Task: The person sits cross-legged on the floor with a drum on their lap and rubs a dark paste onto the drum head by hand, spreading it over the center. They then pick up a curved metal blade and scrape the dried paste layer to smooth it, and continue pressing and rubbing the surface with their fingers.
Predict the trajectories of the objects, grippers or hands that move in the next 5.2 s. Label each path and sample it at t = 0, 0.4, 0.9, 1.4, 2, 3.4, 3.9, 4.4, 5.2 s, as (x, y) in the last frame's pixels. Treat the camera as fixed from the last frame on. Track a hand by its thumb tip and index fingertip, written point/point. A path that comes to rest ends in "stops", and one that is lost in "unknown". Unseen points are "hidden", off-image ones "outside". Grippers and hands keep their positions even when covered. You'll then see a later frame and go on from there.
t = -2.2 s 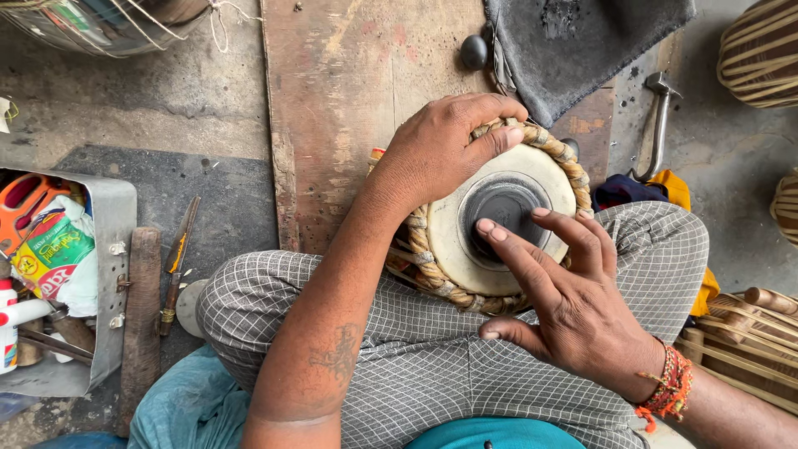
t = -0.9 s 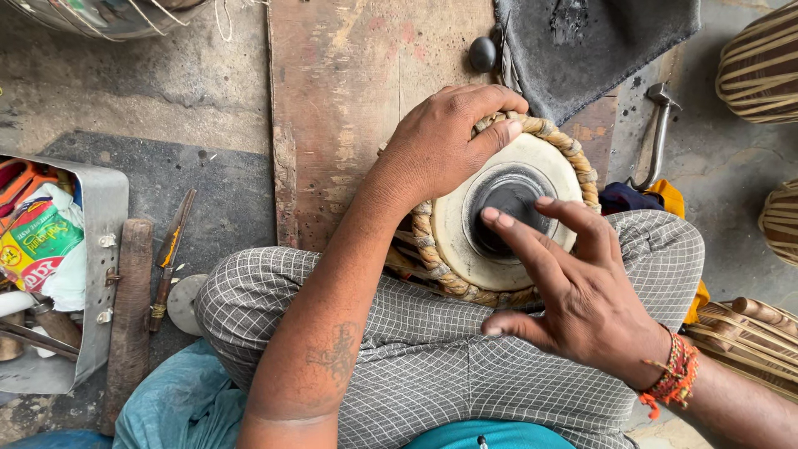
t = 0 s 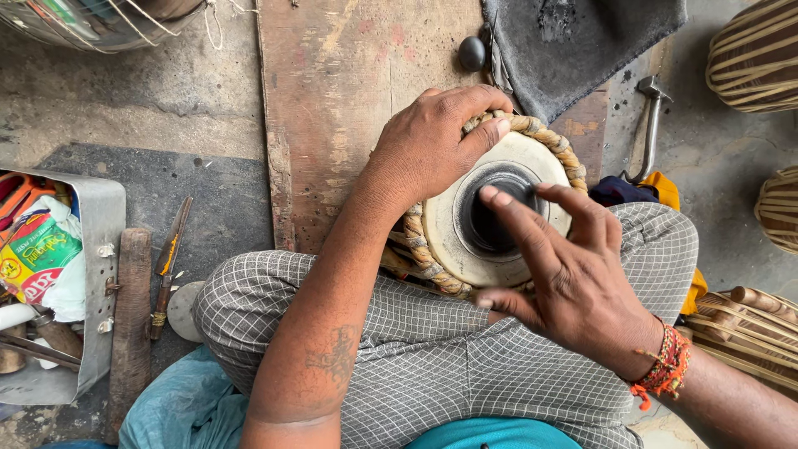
left hand: (507, 127)/(503, 110) (506, 117)/(467, 102) (518, 129)/(511, 119) (517, 128)/(493, 120) (507, 134)/(495, 105) (504, 130)/(509, 106) (507, 127)/(509, 106) (481, 98)/(429, 61) (511, 134)/(503, 118)
right hand: (481, 315)/(498, 199) (519, 307)/(550, 205) (491, 342)/(501, 233) (505, 299)/(532, 204) (489, 348)/(498, 231) (488, 347)/(493, 234) (475, 319)/(484, 210) (504, 320)/(535, 210) (477, 318)/(489, 211)

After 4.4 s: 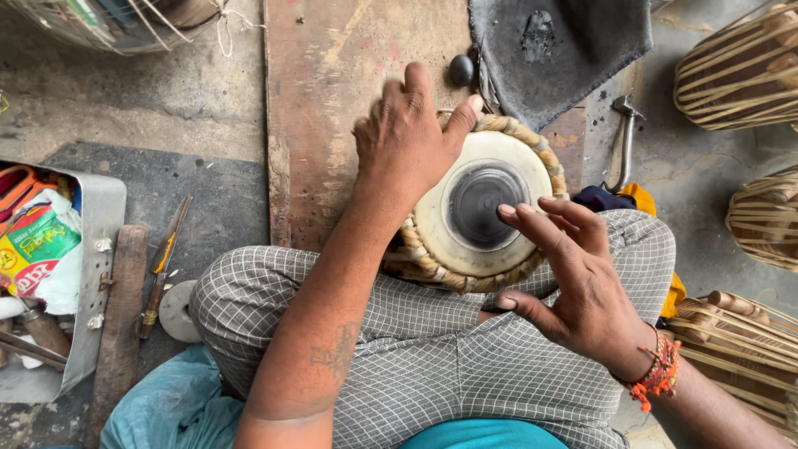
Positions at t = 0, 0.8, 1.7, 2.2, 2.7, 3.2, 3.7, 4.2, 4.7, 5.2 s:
left hand: (471, 106)/(423, 72) (498, 137)/(491, 125) (499, 139)/(499, 113) (499, 138)/(486, 129) (465, 115)/(427, 92) (496, 132)/(496, 116) (495, 129)/(481, 129) (478, 110)/(455, 120) (493, 143)/(495, 116) (499, 145)/(493, 120)
right hand: (494, 308)/(520, 200) (467, 309)/(478, 204) (475, 328)/(477, 220) (469, 298)/(486, 197) (500, 279)/(528, 194) (483, 321)/(502, 215) (468, 321)/(476, 216) (495, 273)/(525, 189) (484, 325)/(502, 216) (470, 309)/(492, 205)

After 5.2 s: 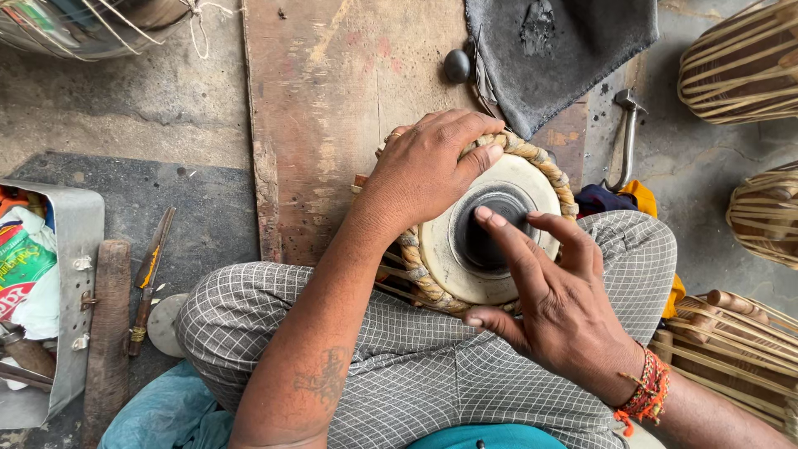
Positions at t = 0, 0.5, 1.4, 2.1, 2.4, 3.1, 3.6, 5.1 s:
small tabla drum with black center and braided rim: (480, 223) (480, 231) (497, 235) stops
curved metal blade: (476, 69) (476, 69) (518, 62) (574, 24) (538, 44) (519, 23) (517, 25) (567, 44)
left hand: (497, 152)/(491, 123) (482, 148)/(475, 132) (499, 58)/(489, 53) (544, 39)/(554, 33) (531, 52)/(542, 50) (519, 36)/(537, 32) (509, 35)/(531, 25) (559, 55)/(566, 40)
right hand: (470, 326)/(492, 219) (562, 205)/(599, 139) (544, 69)/(553, 49) (593, 28)/(602, 14) (594, 42)/(590, 21) (588, 51)/(587, 24) (582, 46)/(588, 26) (600, 32)/(587, 28)

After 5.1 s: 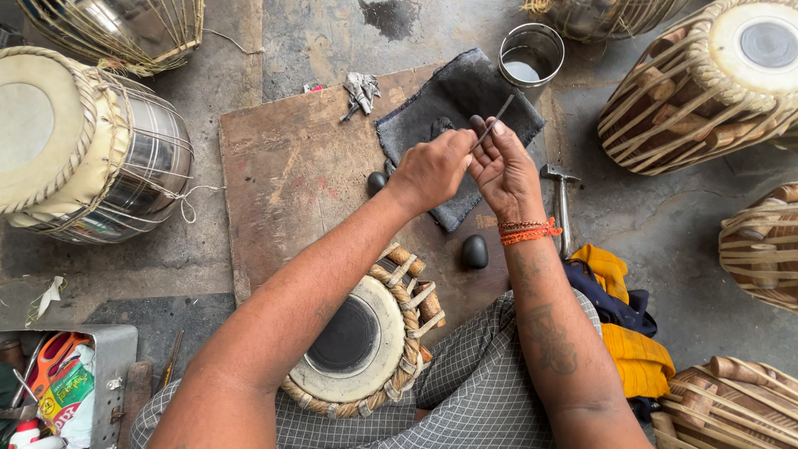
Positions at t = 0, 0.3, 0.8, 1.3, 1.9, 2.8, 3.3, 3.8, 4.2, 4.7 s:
small tabla drum with black center and braided rim: (350, 334) (350, 334) (350, 334) (350, 334) (350, 334) (367, 318) (370, 315) (379, 308) (359, 319) (359, 319)
curved metal blade: (475, 142) (463, 137) (437, 116) (428, 111) (439, 130) (388, 267) (397, 308) (395, 276) (385, 302) (392, 304)
dark grey cloth: (458, 122) (458, 122) (465, 140) (458, 144) (427, 161) stops
left hand: (467, 153)/(464, 142) (457, 144)/(443, 148) (438, 126)/(423, 120) (430, 122)/(417, 115) (445, 131)/(444, 110) (331, 315)/(332, 288) (334, 340)/(343, 318) (389, 375)/(308, 296) (327, 349)/(311, 328) (331, 360)/(340, 326)
right hand: (500, 126)/(492, 125) (480, 119)/(473, 123) (455, 122)/(449, 109) (482, 129)/(489, 113) (462, 130)/(460, 113) (445, 305)/(440, 285) (451, 353)/(449, 331) (471, 341)/(467, 314) (458, 327)/(446, 312) (447, 344)/(439, 323)

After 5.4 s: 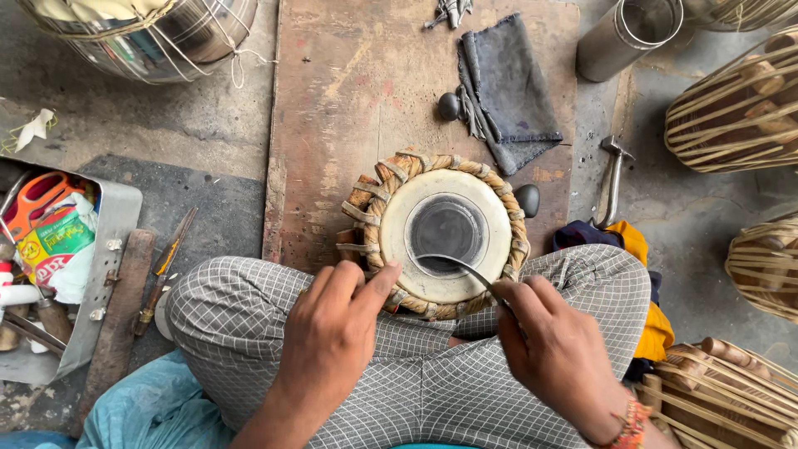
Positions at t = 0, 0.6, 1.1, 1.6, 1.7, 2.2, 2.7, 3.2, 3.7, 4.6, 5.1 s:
curved metal blade: (459, 263) (507, 87) (523, 32) (509, 48) (509, 50) (510, 71) (496, 55) (495, 53) (494, 49) (513, 98) (511, 111)
dark grey cloth: (507, 92) (502, 82) (568, 75) (568, 75) (568, 75) (568, 75) (512, 95) (507, 97) stops
left hand: (371, 294)/(395, 262) (414, 170)/(411, 162) (464, 96)/(462, 95) (466, 102)/(463, 102) (469, 104)/(465, 104) (471, 120)/(464, 117) (464, 106)/(458, 105) (458, 103)/(452, 102) (458, 101)/(453, 100) (412, 161)/(414, 159) (444, 154)/(439, 149)
right hand: (505, 304)/(500, 282) (489, 136)/(501, 129) (544, 81)/(533, 76) (494, 84)/(493, 82) (495, 82)/(494, 81) (529, 60)/(532, 58) (501, 85)/(504, 85) (502, 91)/(500, 78) (500, 105)/(505, 88) (530, 101)/(526, 84) (443, 313)/(461, 222)

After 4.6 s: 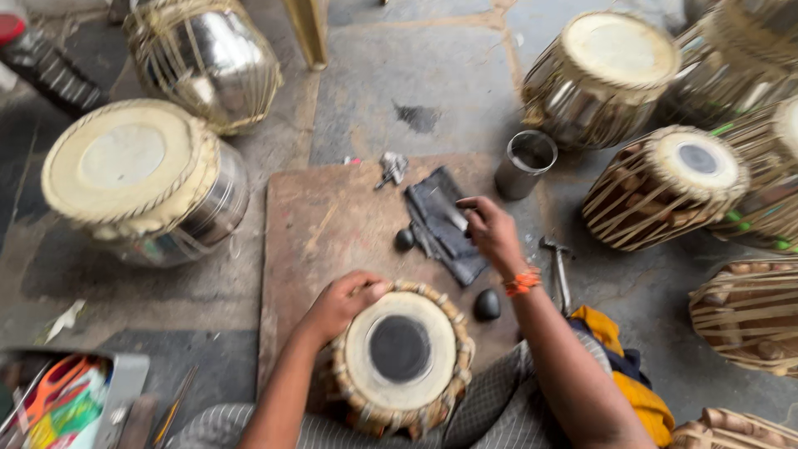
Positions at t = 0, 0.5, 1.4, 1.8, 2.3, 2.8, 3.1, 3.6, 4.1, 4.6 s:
small tabla drum with black center and braided rim: (400, 355) (388, 357) (391, 347) (375, 346) (369, 343) (356, 354) (367, 353) stops
left hand: (382, 287)/(387, 284) (406, 276)/(404, 273) (377, 267)/(356, 267) (397, 268)/(403, 252) (394, 266)/(393, 261) (389, 270)/(384, 247) (392, 279)/(397, 263) (387, 275)/(390, 260) stops
right hand: (471, 222)/(465, 209) (426, 426)/(425, 332) (419, 398)/(426, 314) (410, 426)/(406, 332) (405, 418)/(419, 322) (403, 447)/(403, 346) (402, 428)/(411, 332) (401, 436)/(410, 335) (390, 435)/(396, 341) (396, 430)/(412, 338)

